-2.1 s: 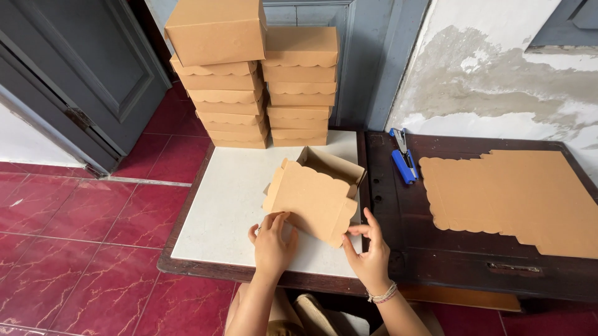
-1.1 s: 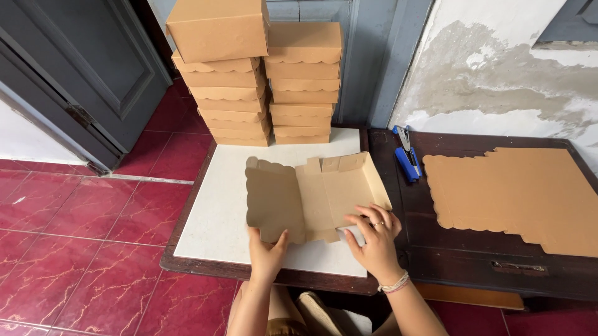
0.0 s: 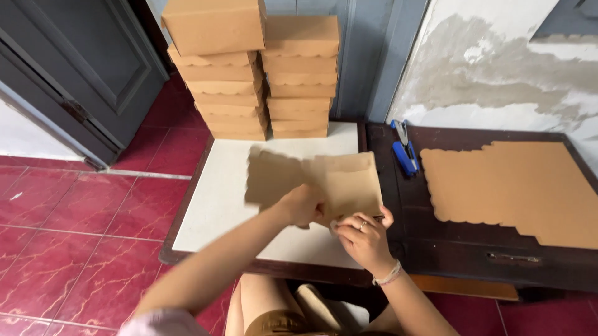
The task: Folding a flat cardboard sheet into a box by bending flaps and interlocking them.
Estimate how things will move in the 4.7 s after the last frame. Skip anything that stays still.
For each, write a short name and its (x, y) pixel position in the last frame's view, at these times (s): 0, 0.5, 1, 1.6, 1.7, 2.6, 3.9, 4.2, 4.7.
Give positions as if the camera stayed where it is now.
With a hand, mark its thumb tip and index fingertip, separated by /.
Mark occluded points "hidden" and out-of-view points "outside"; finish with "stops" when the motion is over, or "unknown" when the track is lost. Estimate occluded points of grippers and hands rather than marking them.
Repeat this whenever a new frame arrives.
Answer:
left hand: (319, 219)/(318, 219) (334, 210)/(338, 208) (334, 209)/(337, 210) (300, 219)/(301, 214) (302, 215)/(304, 211) (336, 214)/(334, 215) (336, 211)/(335, 210) (336, 211)/(335, 211) (337, 211)/(331, 214)

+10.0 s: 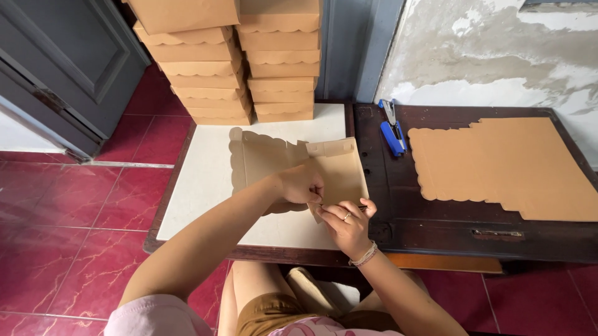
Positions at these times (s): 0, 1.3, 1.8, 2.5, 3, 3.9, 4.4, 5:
left hand: (322, 201)/(321, 200) (326, 201)/(323, 201) (324, 202)/(319, 202) (320, 202)/(321, 206) (291, 207)/(295, 205) (303, 204)/(302, 202) (302, 205)/(301, 204) (318, 205)/(316, 201)

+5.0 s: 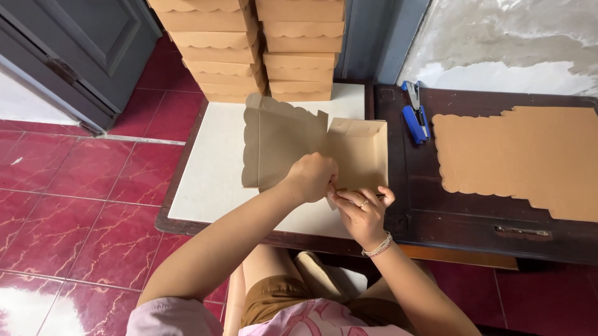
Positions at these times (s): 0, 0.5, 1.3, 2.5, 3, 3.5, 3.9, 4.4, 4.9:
partly folded brown cardboard box: (316, 151) (312, 153) (318, 152) (321, 156) (323, 158) (323, 159) (323, 161) (321, 157) (321, 152)
left hand: (330, 191)/(328, 186) (317, 188)/(319, 188) (330, 187)/(330, 187) (336, 190)/(336, 188) (339, 189)/(339, 188) (335, 187)/(337, 187) stops

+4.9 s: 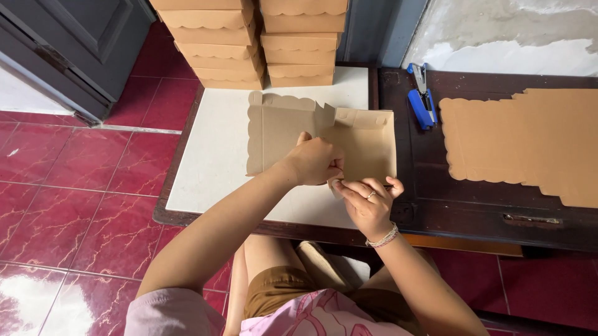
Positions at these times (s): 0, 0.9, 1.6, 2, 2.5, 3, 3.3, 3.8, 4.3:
partly folded brown cardboard box: (322, 139) (325, 145) (324, 144) (324, 143) (325, 143) (325, 145) (324, 146) (320, 148) (315, 150)
left hand: (337, 174)/(335, 173) (335, 167)/(337, 169) (342, 171)/(341, 172) (341, 172)/(339, 173) (340, 174)/(339, 174) (341, 170)/(339, 172) (344, 171)/(339, 172) (340, 173)/(335, 176) (308, 206)/(299, 209)

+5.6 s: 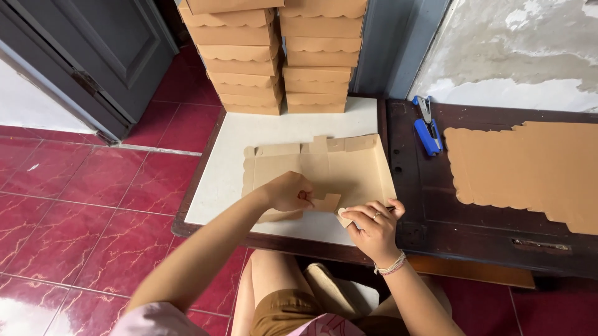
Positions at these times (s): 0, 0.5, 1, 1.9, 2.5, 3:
left hand: (308, 207)/(306, 204) (348, 201)/(343, 202) (349, 197)/(345, 201) (344, 203)/(344, 203) (347, 202)/(344, 202) (347, 198)/(346, 206)

